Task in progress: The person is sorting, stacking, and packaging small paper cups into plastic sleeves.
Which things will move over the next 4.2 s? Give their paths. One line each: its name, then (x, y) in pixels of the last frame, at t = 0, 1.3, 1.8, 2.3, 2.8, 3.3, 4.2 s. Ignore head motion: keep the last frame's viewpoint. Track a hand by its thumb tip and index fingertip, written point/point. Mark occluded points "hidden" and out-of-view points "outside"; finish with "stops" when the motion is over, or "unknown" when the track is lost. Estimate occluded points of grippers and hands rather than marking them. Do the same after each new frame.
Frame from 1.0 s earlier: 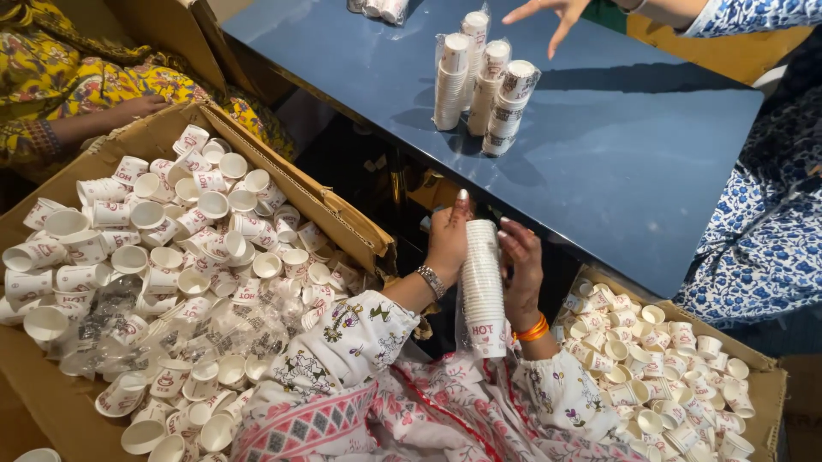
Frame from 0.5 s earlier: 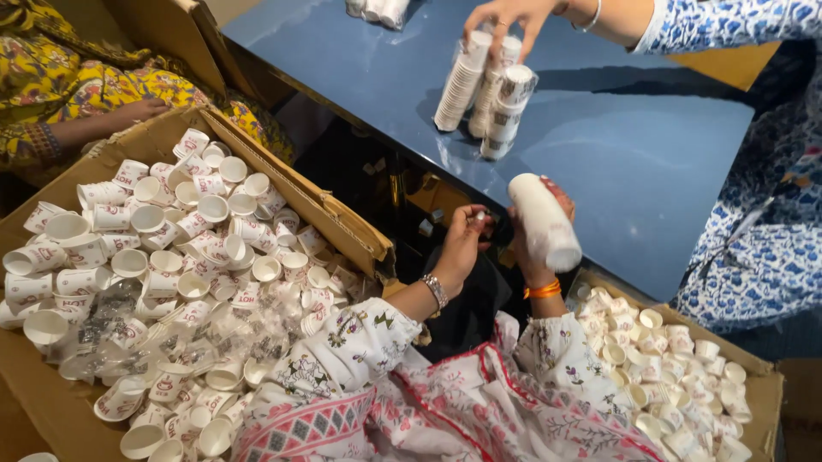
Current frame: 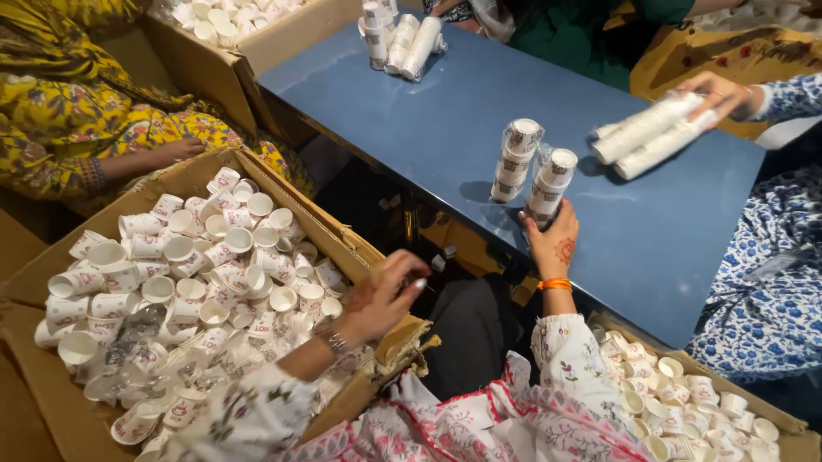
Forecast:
short stack of nested paper cups: hidden hidden (357, 270) (356, 293) (351, 304) (357, 312) (363, 293)
left hand: (423, 281)/(424, 270) (366, 324)/(367, 289) (365, 289)/(366, 268) (332, 255)/(346, 261) (301, 287)/(291, 258) (306, 306)/(294, 268) (330, 263)/(312, 239)
right hand: (526, 210)/(556, 199) (381, 316)/(366, 300) (354, 308)/(359, 267) (346, 306)/(343, 285) (349, 324)/(346, 305) (350, 329)/(351, 304) (357, 308)/(357, 270)

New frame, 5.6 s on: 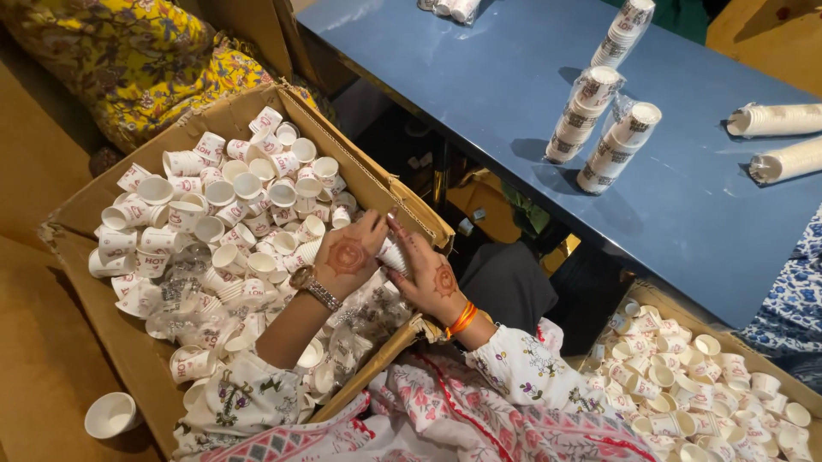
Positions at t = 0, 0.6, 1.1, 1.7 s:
left hand: (375, 241)/(386, 221) (403, 228)/(395, 219) (335, 184)/(329, 184) (386, 222)/(378, 217)
right hand: (386, 275)/(389, 220) (391, 273)/(407, 219) (386, 278)/(392, 223) (384, 285)/(388, 231)

